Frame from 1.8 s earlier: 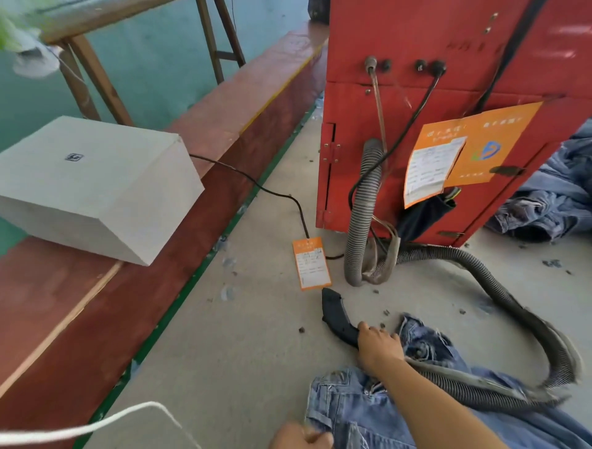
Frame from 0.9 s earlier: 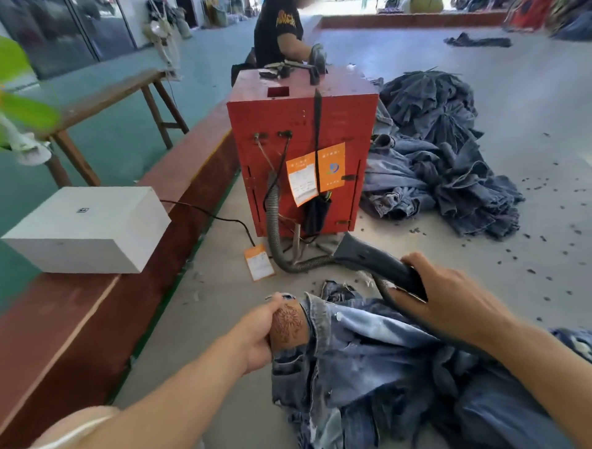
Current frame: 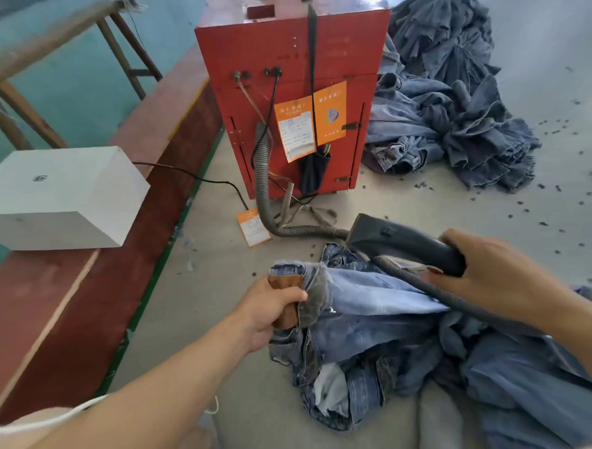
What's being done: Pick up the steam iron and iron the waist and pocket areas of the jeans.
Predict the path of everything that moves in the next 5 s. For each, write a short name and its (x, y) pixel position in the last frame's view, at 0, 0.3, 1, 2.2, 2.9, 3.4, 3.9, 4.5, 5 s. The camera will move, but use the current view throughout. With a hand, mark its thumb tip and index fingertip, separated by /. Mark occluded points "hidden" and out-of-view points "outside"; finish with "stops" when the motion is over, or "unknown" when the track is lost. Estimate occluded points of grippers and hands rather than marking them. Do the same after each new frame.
black handheld steam iron with hose: (405, 243) (430, 213) (409, 275) (440, 288) (402, 245) (412, 256) (412, 273) (391, 265) (399, 238)
blue jeans with brown leather patch: (370, 310) (378, 310) (373, 321) (394, 332) (389, 313) (384, 318) (380, 327) (382, 324) (387, 320)
left hand: (309, 297)/(311, 287) (306, 262)/(324, 265) (320, 276)/(330, 269) (343, 287)/(358, 277) (338, 284)/(350, 266) (334, 305)/(345, 286) (333, 283)/(341, 283) (335, 295)/(349, 284) (341, 309)/(357, 298)
right hand: (420, 277)/(445, 267) (429, 259)/(452, 256) (427, 298)/(421, 270) (461, 310)/(447, 284) (417, 275)/(435, 262) (424, 281)/(441, 272) (427, 294)/(430, 285) (399, 285)/(418, 286) (407, 261)/(426, 264)

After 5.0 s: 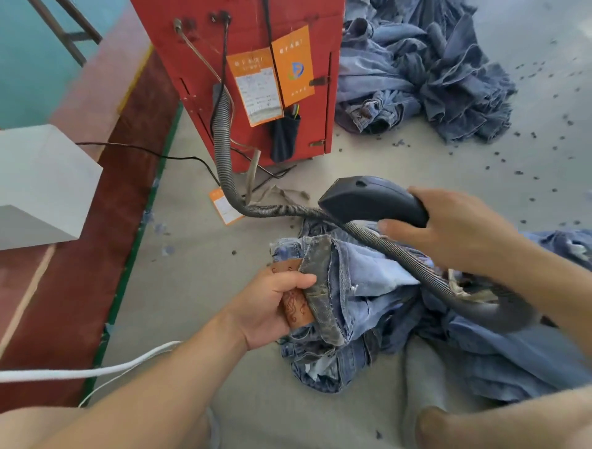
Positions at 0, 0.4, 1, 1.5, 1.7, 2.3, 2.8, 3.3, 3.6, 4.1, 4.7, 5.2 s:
black handheld steam iron with hose: (372, 200) (373, 199) (367, 233) (367, 196) (376, 237) (387, 233) (406, 252) (379, 245) (388, 214) (387, 227) (392, 268) (390, 280)
blue jeans with brown leather patch: (365, 287) (369, 289) (361, 292) (367, 288) (363, 297) (360, 297) (364, 305) (361, 304) (368, 293) (374, 299) (359, 314) (360, 319)
left hand: (316, 282)/(332, 268) (316, 283)/(332, 268) (307, 275)/(321, 259) (314, 280)/(329, 268) (297, 253)/(318, 250) (320, 283)/(309, 286) (301, 259)/(318, 250) (303, 241)/(321, 236) (304, 243)/(322, 239) (307, 251)/(326, 246) (303, 252)/(319, 250) (301, 254)/(319, 251)
right hand: (381, 225)/(401, 225) (381, 222)/(400, 223) (379, 253)/(394, 251) (373, 220)/(387, 221) (390, 259)/(398, 250) (399, 254)/(413, 249) (423, 273)/(427, 260) (394, 264)/(403, 254) (401, 240)/(411, 232) (402, 251)/(413, 241) (419, 282)/(417, 260) (426, 288)/(420, 270)

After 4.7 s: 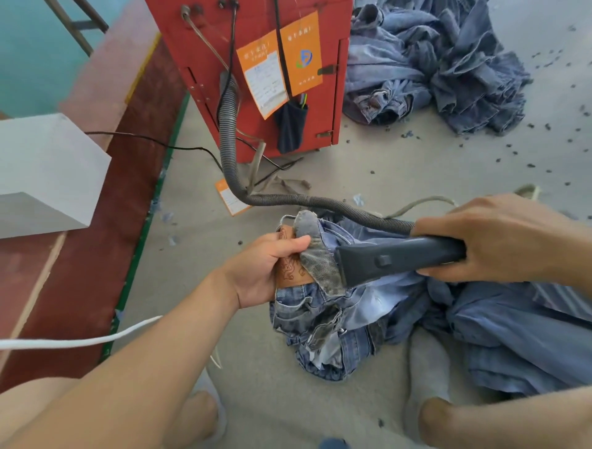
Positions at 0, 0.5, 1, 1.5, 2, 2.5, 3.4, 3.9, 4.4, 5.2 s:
black handheld steam iron with hose: (400, 257) (398, 270) (379, 265) (390, 243) (394, 211) (407, 195) (418, 165) (382, 213) (381, 207) (401, 222)
blue jeans with brown leather patch: (365, 304) (366, 308) (367, 305) (373, 297) (382, 286) (384, 277) (371, 274) (364, 278) (364, 272) (362, 276)
left hand: (310, 242)/(326, 240) (308, 243)/(326, 240) (314, 255)/(331, 250) (311, 260)/(328, 250) (315, 273)/(333, 261) (320, 286)/(340, 277) (286, 241)/(308, 222) (291, 221)/(320, 214) (292, 222)/(321, 217) (302, 220)/(332, 222)
right hand: (427, 272)/(425, 250) (433, 278)/(428, 260) (406, 277)/(401, 259) (417, 256)/(414, 236) (418, 233)/(415, 215) (421, 221)/(432, 210) (423, 196)/(446, 189) (393, 232)/(409, 221) (389, 226)/(406, 224) (410, 245)/(426, 239)

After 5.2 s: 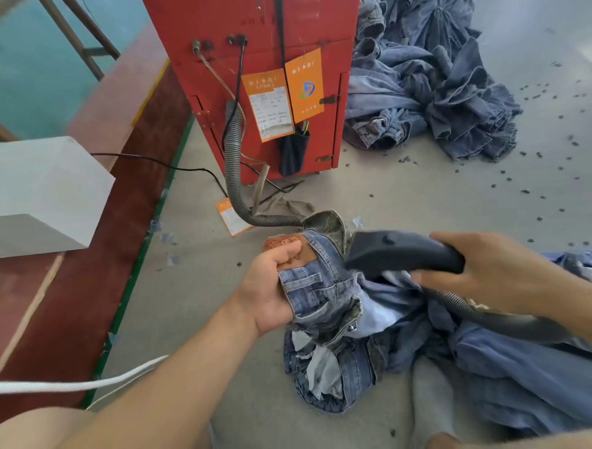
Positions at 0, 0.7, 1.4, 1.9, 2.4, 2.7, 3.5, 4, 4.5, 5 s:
black handheld steam iron with hose: (403, 252) (395, 230) (406, 234) (396, 231) (410, 219) (412, 211) (400, 208) (411, 200) (427, 227) (413, 260)
blue jeans with brown leather patch: (365, 305) (365, 295) (368, 291) (368, 299) (368, 299) (378, 300) (380, 307) (377, 303) (371, 295) (367, 303)
left hand: (305, 247)/(334, 249) (309, 236)/(340, 237) (321, 239)/(352, 237) (341, 296)/(360, 271) (341, 296)/(363, 271) (337, 305)/(364, 280) (329, 303)/(360, 280) (328, 249)/(356, 261) (321, 236)/(338, 253) (325, 270)/(338, 269)
right hand: (413, 275)/(429, 269) (392, 248)/(417, 277) (402, 252)/(421, 274) (394, 247)/(406, 264) (406, 237)/(415, 246) (408, 223)/(421, 234) (397, 224)/(406, 230) (408, 215)/(417, 221) (426, 244)/(440, 252) (418, 275)/(425, 276)

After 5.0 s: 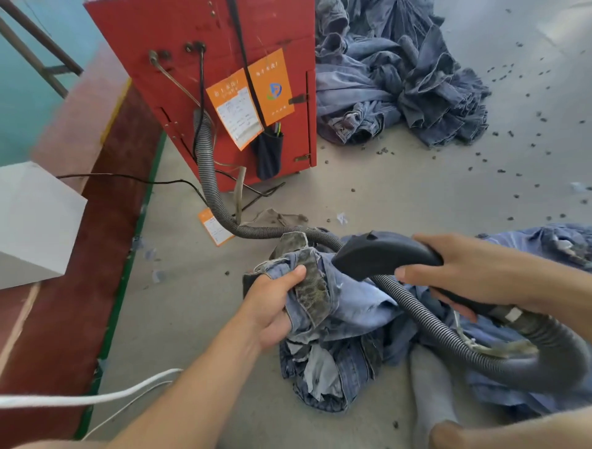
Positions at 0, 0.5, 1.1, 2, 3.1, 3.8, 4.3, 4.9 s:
black handheld steam iron with hose: (388, 254) (363, 255) (363, 227) (395, 218) (377, 264) (387, 232) (394, 275) (394, 264)
blue jeans with brown leather patch: (352, 301) (352, 304) (357, 296) (356, 297) (356, 305) (360, 299) (356, 318) (355, 310)
left hand: (307, 272)/(320, 270) (307, 270)/(326, 271) (301, 266)/(325, 272) (312, 285)/(320, 282) (311, 258)/(334, 265) (316, 260)/(337, 271) (317, 267)/(336, 275) (310, 264)/(332, 274)
right hand: (394, 268)/(402, 269) (368, 269)/(377, 269) (366, 242)/(379, 241) (397, 237)/(413, 239) (387, 281)/(396, 274) (394, 252)/(406, 249) (407, 293)/(410, 275) (406, 284)/(410, 269)

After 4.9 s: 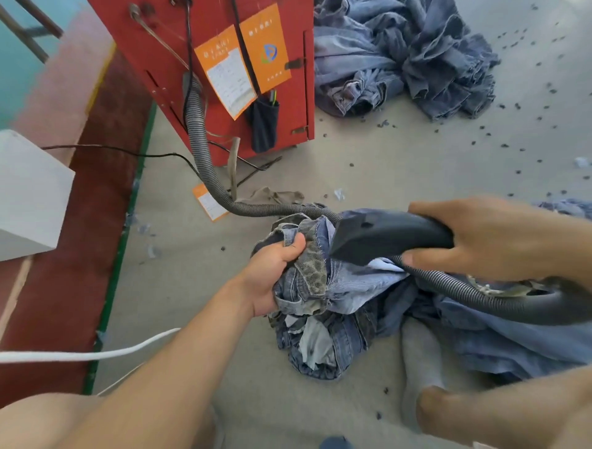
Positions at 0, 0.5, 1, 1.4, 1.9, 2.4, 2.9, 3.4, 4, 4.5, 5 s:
black handheld steam iron with hose: (390, 234) (381, 247) (368, 218) (397, 181) (379, 237) (371, 220) (376, 197) (379, 193) (387, 230) (388, 227) (401, 235)
blue jeans with brown leather patch: (350, 282) (349, 291) (355, 283) (347, 274) (350, 282) (354, 275) (366, 273) (363, 272) (358, 280) (360, 283) (361, 287)
left hand: (305, 237)/(328, 247) (316, 245)/(334, 257) (325, 253)/(336, 267) (304, 280)/(304, 258) (316, 257)/(328, 238) (320, 255)/(329, 231) (337, 274)/(346, 251) (330, 276)/(346, 256) (311, 234)/(337, 239) (316, 241)/(344, 248) (318, 244)/(340, 248)
right hand: (402, 254)/(407, 240) (395, 262)/(399, 248) (377, 235)/(395, 231) (400, 203)/(421, 203) (385, 258)/(396, 245) (377, 240)/(390, 238) (382, 217)/(391, 216) (385, 211)/(394, 212) (394, 252)/(407, 250) (397, 247)/(410, 241) (417, 254)/(418, 240)

